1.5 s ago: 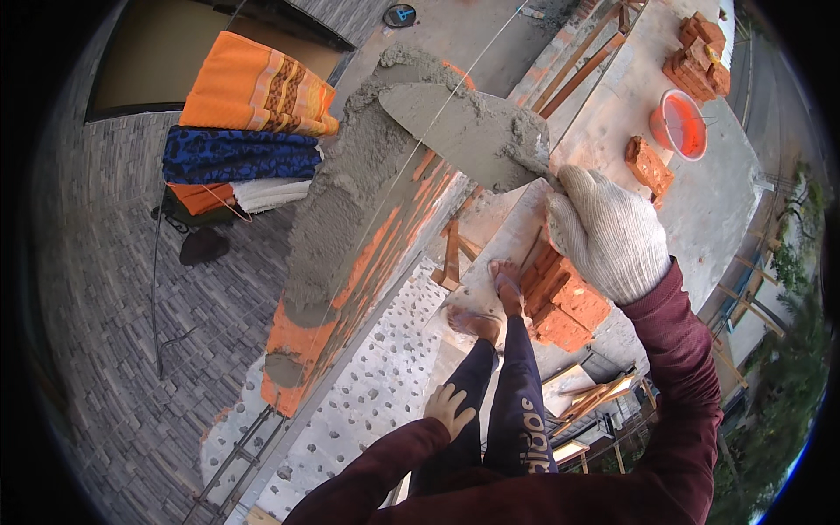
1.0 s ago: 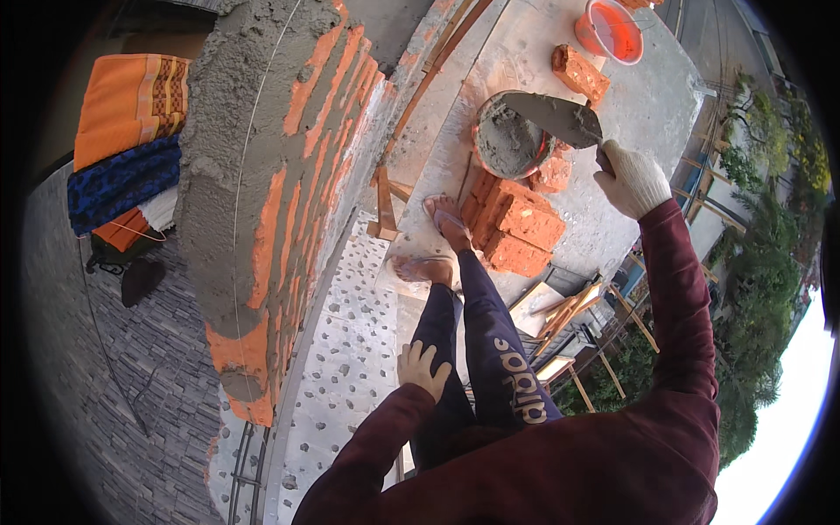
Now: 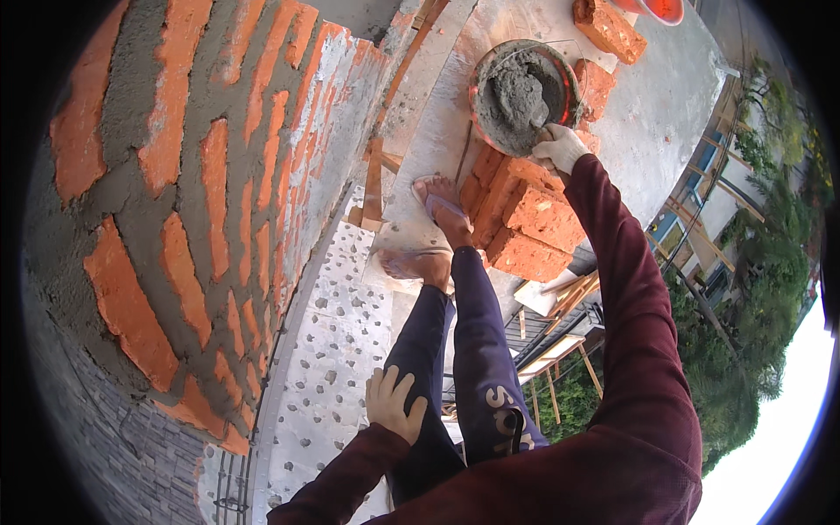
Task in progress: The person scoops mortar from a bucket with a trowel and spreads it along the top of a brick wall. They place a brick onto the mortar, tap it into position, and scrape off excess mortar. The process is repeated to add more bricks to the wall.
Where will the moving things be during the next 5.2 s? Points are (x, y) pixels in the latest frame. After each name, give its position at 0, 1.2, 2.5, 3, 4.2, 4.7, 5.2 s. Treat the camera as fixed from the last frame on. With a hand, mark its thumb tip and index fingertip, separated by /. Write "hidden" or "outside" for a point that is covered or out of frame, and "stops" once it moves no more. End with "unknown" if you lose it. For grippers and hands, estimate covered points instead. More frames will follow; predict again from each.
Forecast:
steel bricklaying trowel: (528, 110) (95, 376) (118, 427) (105, 372) (315, 249) (96, 385) hidden
left hand: (420, 400)/(410, 377) (415, 431)/(405, 415) (422, 417)/(425, 402) (402, 431)/(402, 412) (449, 409)/(429, 387) (458, 390)/(438, 367) (440, 392)/(422, 369)
right hand: (534, 152)/(544, 145) (93, 386)/(82, 377) (152, 500)/(159, 456) (182, 491)/(168, 385) (381, 318)/(401, 284) (83, 393)/(65, 378) unknown

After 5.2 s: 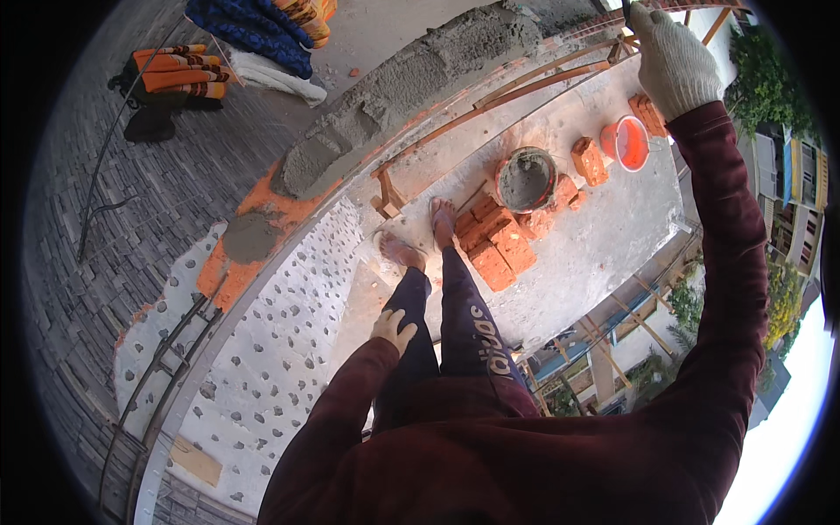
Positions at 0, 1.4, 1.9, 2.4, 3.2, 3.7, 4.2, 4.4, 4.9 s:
steel bricklaying trowel: (626, 8) (540, 291) (609, 286) (533, 272) (524, 257) (609, 101) outside outside outside
red clay brick: (492, 266) (500, 262) (693, 235) (526, 33) (536, 28) (515, 28) (501, 34) (496, 35) (492, 32)
left hand: (413, 328)/(401, 311) (489, 258)/(475, 259) (588, 252)/(563, 148) (489, 52)/outside (497, 61)/outside (472, 50)/outside (482, 53)/outside (484, 55)/outside (458, 47)/(446, 5)
right hand: (646, 43)/(638, 23) (498, 302)/(508, 301) (559, 306)/(555, 304) (505, 305)/(504, 311) (503, 298)/(504, 306) (588, 193)/(612, 158) (552, 69)/(559, 41) (554, 61)/(561, 39) (532, 72)/(544, 52)

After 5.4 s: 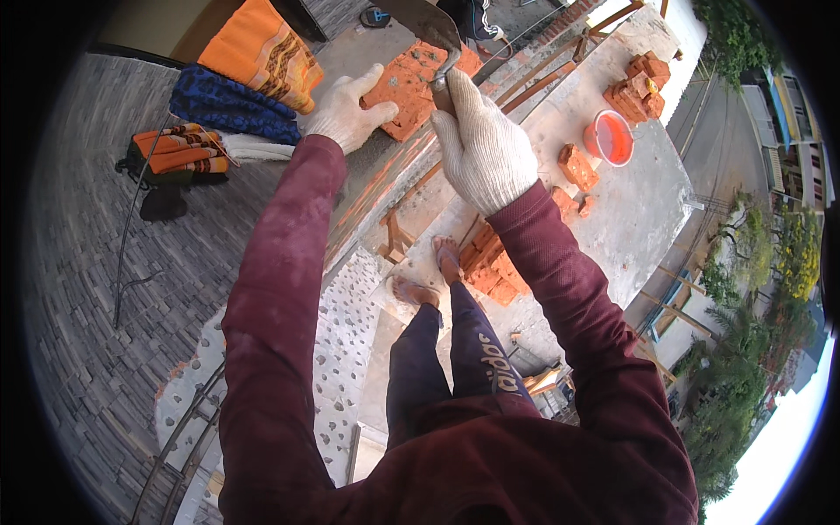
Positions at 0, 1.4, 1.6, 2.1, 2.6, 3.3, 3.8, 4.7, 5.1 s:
steel bricklaying trowel: (433, 29) (414, 66) (417, 62) (541, 6) (425, 59) (619, 129) (460, 34) (424, 52) (405, 61)
red clay brick: (417, 88) (418, 83) (416, 82) (425, 83) (423, 84) (444, 79) (412, 88) (427, 84) (428, 78)
left hand: (391, 108)/(375, 70) (389, 107)/(371, 72) (384, 109)/(367, 72) (395, 106)/(401, 78) (392, 109)/(398, 78) (473, 13)/outside (393, 125)/(392, 75) (401, 120)/(375, 72) (398, 118)/(373, 70)
right hand: (438, 116)/(454, 92) (421, 136)/(439, 121) (420, 132)/(433, 120) (536, 89)/(549, 55) (427, 125)/(444, 100) (577, 198)/(582, 178) (470, 141)/(484, 96) (432, 136)/(443, 108) (412, 138)/(425, 120)

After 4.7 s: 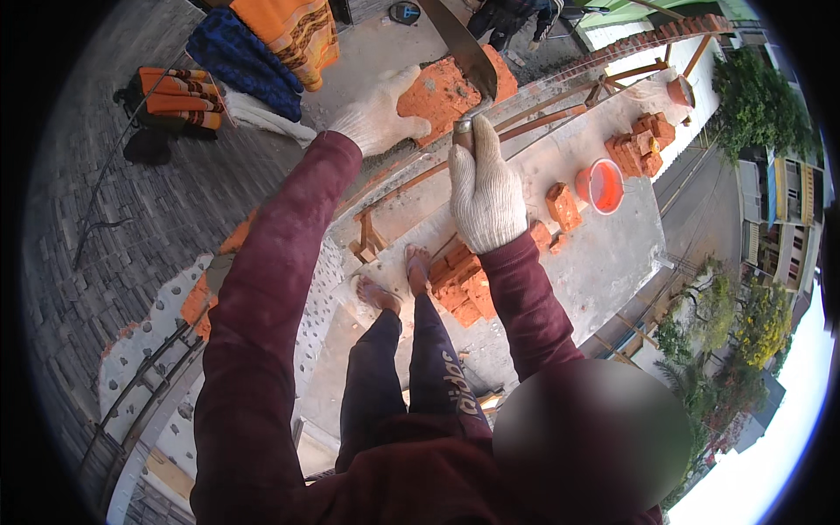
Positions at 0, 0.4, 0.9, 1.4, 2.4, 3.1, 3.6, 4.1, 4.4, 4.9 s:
steel bricklaying trowel: (472, 63) (450, 66) (464, 77) (478, 89) (413, 169) (508, 263) (558, 72) (622, 123) (621, 117) (611, 172)
yellow tape measure: hidden hidden hidden hidden hidden hidden (561, 147) (564, 138) (549, 163) (502, 237)
left hand: (422, 122)/(409, 68) (419, 121)/(407, 65) (420, 122)/(405, 65) (419, 119)/(408, 62) (409, 121)/(442, 85) (419, 114)/(440, 85) (489, 149)/(467, 97) (431, 308)/(430, 286) (394, 336)/(394, 326) (376, 301)/(407, 280)
right hand: (455, 149)/(472, 123) (434, 146)/(451, 130) (442, 146)/(457, 135) (473, 161)/(477, 148) (356, 197)/(356, 189) (467, 291)/(465, 290) (582, 147)/(595, 131) (571, 134)/(588, 137) (573, 130)/(581, 135) (524, 236)/(534, 233)

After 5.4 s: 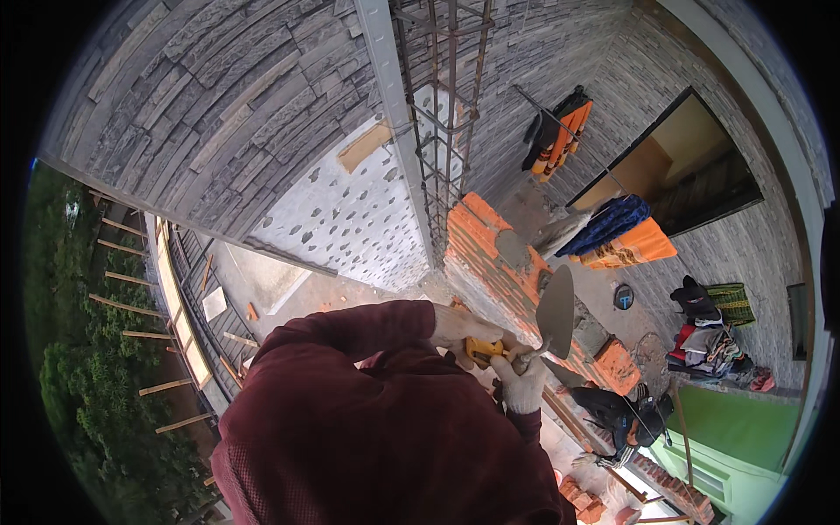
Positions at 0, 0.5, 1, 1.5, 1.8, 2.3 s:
steel bricklaying trowel: (555, 322) (561, 290) (506, 338) (478, 366) (472, 356) (667, 349)
yellow tape measure: (483, 349) (371, 318) hidden hidden hidden hidden
left hand: (500, 331)/(511, 341) (363, 305)/(377, 305) (304, 273)/(305, 277) (290, 267)/(289, 269) (296, 276)/(291, 275) (517, 363)/(535, 348)
right hand: (499, 363)/(511, 366) (525, 338)/(535, 338) (483, 380)/(491, 381) (468, 387)/(480, 388) (476, 386)/(484, 383) (667, 386)/(671, 375)

